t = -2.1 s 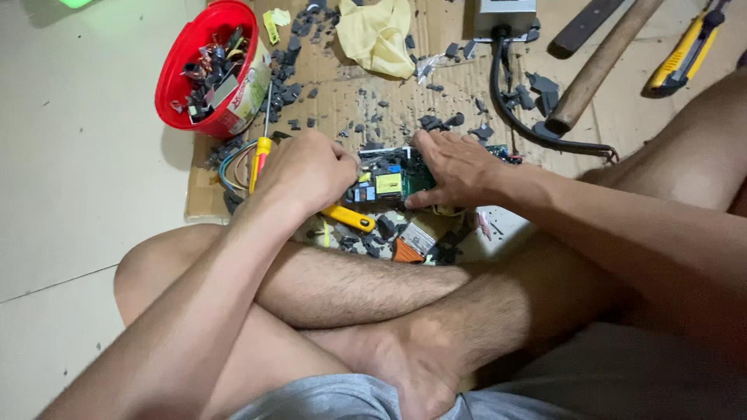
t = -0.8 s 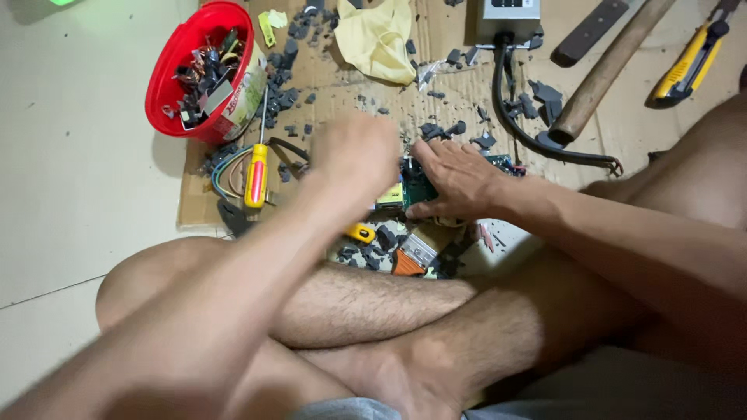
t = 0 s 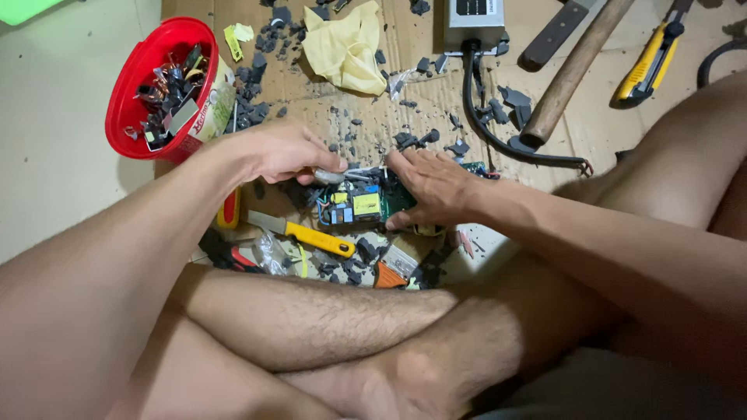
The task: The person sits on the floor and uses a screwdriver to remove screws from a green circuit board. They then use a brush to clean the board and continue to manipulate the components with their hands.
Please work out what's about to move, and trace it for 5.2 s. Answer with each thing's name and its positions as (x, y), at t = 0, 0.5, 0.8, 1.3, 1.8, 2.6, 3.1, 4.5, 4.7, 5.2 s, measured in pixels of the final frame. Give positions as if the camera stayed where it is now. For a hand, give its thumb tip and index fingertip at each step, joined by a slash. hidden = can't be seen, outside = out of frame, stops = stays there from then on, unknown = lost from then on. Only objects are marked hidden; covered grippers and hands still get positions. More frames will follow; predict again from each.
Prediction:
green circuit board: (394, 196) (394, 201) (396, 199) (394, 201) (393, 198) (392, 196) (392, 195) (397, 195) (401, 193) (419, 198)
clear-handled screwdriver: (333, 176) (334, 176) (335, 175) (334, 180) (338, 186) (352, 203) (352, 206) hidden hidden hidden
left hand: (339, 170)/(334, 180) (340, 94)/(331, 133) (312, 135)/(306, 147) (332, 161)/(330, 173) (337, 190)/(332, 198) (351, 216)/(343, 215) (350, 209)/(338, 211) (373, 212)/(363, 208) (376, 207)/(370, 205) (411, 156)/(404, 161)
right hand: (388, 234)/(393, 174) (388, 232)/(394, 179) (391, 234)/(397, 176) (389, 234)/(392, 173) (387, 232)/(393, 174) (386, 232)/(394, 170) (385, 217)/(387, 171) (409, 221)/(418, 168) (405, 224)/(412, 166) (401, 230)/(413, 174)

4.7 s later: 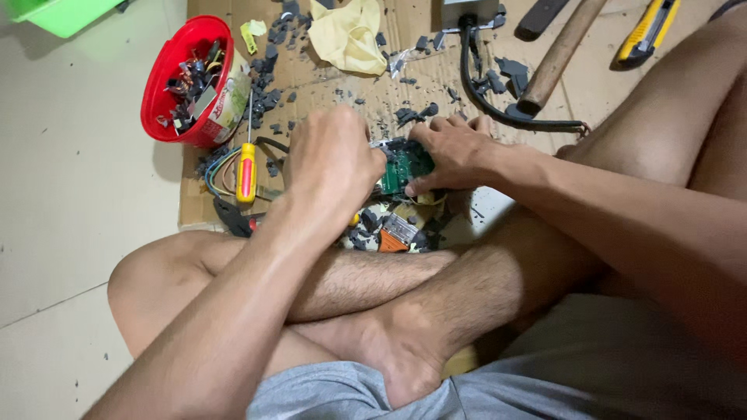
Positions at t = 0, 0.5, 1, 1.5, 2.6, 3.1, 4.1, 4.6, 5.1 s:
green circuit board: (403, 166) (420, 169) (405, 170) (405, 168) (415, 165) (402, 171) stops
left hand: (369, 166)/(365, 167) (405, 122)/(401, 129) (372, 139)/(369, 135) (369, 177)/(366, 175) (385, 155)/(386, 161) (372, 187)/(369, 184) (378, 170)/(369, 172) (362, 180)/(361, 180) (362, 166)/(351, 172)

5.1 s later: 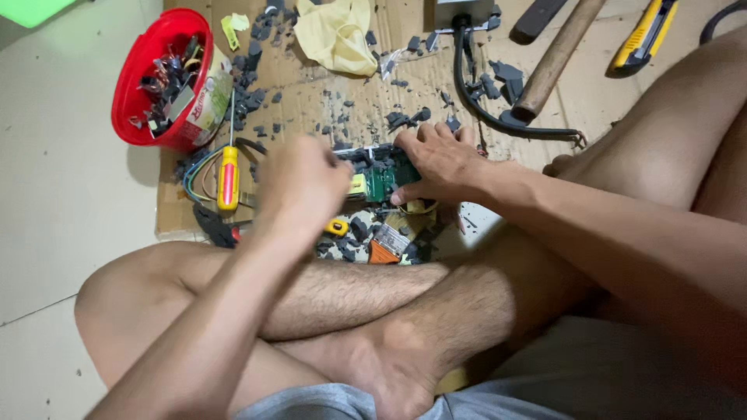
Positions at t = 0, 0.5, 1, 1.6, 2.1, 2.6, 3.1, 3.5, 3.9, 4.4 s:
green circuit board: (393, 175) (394, 174) (396, 173) (393, 173) (406, 163) (393, 172) (388, 167) (386, 164) (388, 168) (391, 181)
clear-handled screwdriver: hidden hidden (361, 175) (377, 173) (390, 172) (357, 162) (355, 153) (331, 150) (340, 164) (343, 178)
left hand: (351, 176)/(340, 182) (354, 171)/(351, 185) (348, 172)/(339, 189) (364, 177)/(350, 188) (402, 183)/(387, 188) (352, 180)/(347, 173) (341, 166)/(346, 148) (331, 163)/(325, 156) (335, 170)/(327, 166) (340, 181)/(335, 177)
right hand: (392, 204)/(402, 149) (393, 203)/(401, 148) (396, 204)/(402, 148) (390, 204)/(403, 151) (403, 197)/(403, 144) (385, 211)/(400, 148) (387, 207)/(399, 145) (378, 199)/(397, 132) (376, 205)/(396, 149) (378, 149)/(391, 149)

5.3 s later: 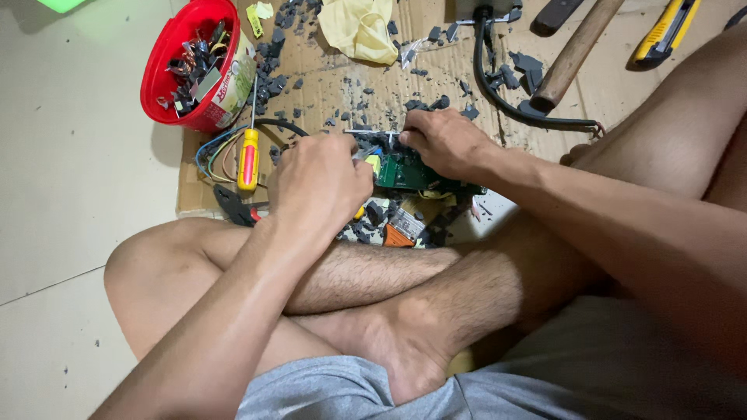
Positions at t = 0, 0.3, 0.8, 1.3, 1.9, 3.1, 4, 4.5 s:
green circuit board: (409, 169) (406, 170) (404, 166) (401, 170) (399, 155) (400, 151) (402, 160) (403, 160)
clear-handled screwdriver: (371, 160) (367, 163) (362, 168) (350, 172) (343, 148) (348, 140) (351, 132) hidden
left hand: (351, 165)/(349, 158) (353, 176)/(345, 179) (368, 175)/(354, 189) (349, 178)/(347, 203) (335, 155)/(327, 157) (345, 155)/(339, 151) (344, 139)/(343, 128) (333, 116)/(345, 140)
right hand: (404, 135)/(403, 136) (394, 133)/(404, 138) (398, 138)/(412, 149) (382, 146)/(406, 141) (375, 187)/(395, 119) (393, 183)/(402, 130) (394, 197)/(399, 132) (395, 197)/(402, 137)

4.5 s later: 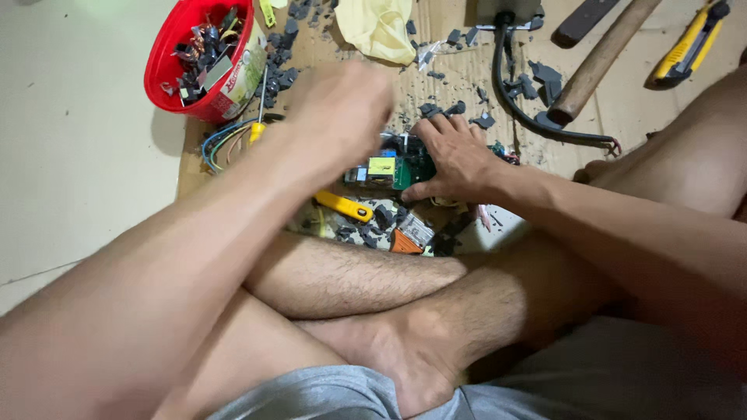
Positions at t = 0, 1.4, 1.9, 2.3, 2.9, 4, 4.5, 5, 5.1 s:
clear-handled screwdriver: hidden hidden (379, 157) (394, 159) (386, 148) hidden (371, 136) (355, 129) (349, 143)
left hand: (351, 115)/(363, 141) (396, 168)/(401, 174) (376, 161)/(371, 162) (394, 181)/(389, 182) (385, 152)/(379, 156) (414, 140)/(415, 150) (356, 155)/(360, 154) (358, 140)/(349, 142) (354, 149)/(349, 151)

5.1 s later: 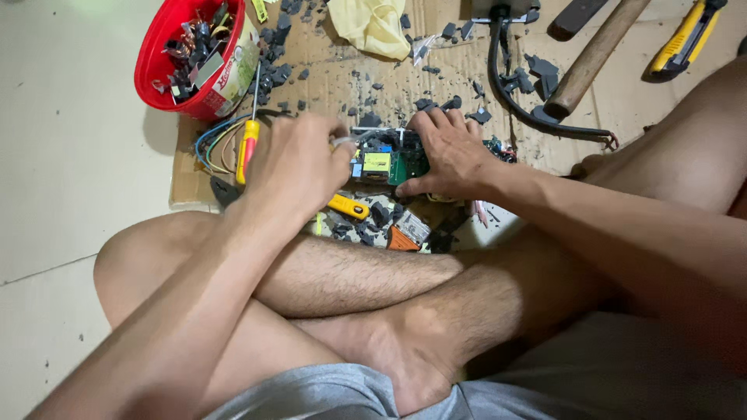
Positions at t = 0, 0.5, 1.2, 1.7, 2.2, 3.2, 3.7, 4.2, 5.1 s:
green circuit board: (410, 157) (411, 157) (410, 151) (414, 134) (424, 129) (423, 136) (421, 132) (417, 127) (418, 127)
clear-handled screwdriver: (344, 141) (353, 157) (326, 168) (322, 165) (346, 159) (362, 143) hidden hidden (362, 156)
left hand: (349, 148)/(344, 149) (348, 157)/(349, 156) (329, 170)/(326, 169) (333, 167)/(324, 166) (344, 162)/(347, 171) (360, 152)/(359, 161) (343, 176)/(352, 188) (358, 180)/(358, 182) (367, 169)/(363, 166)
right hand: (397, 192)/(410, 132) (399, 194)/(412, 132) (415, 187)/(413, 124) (411, 184)/(374, 102) (443, 134)/(428, 55) (410, 154)/(424, 91) (412, 152)/(428, 93) stops

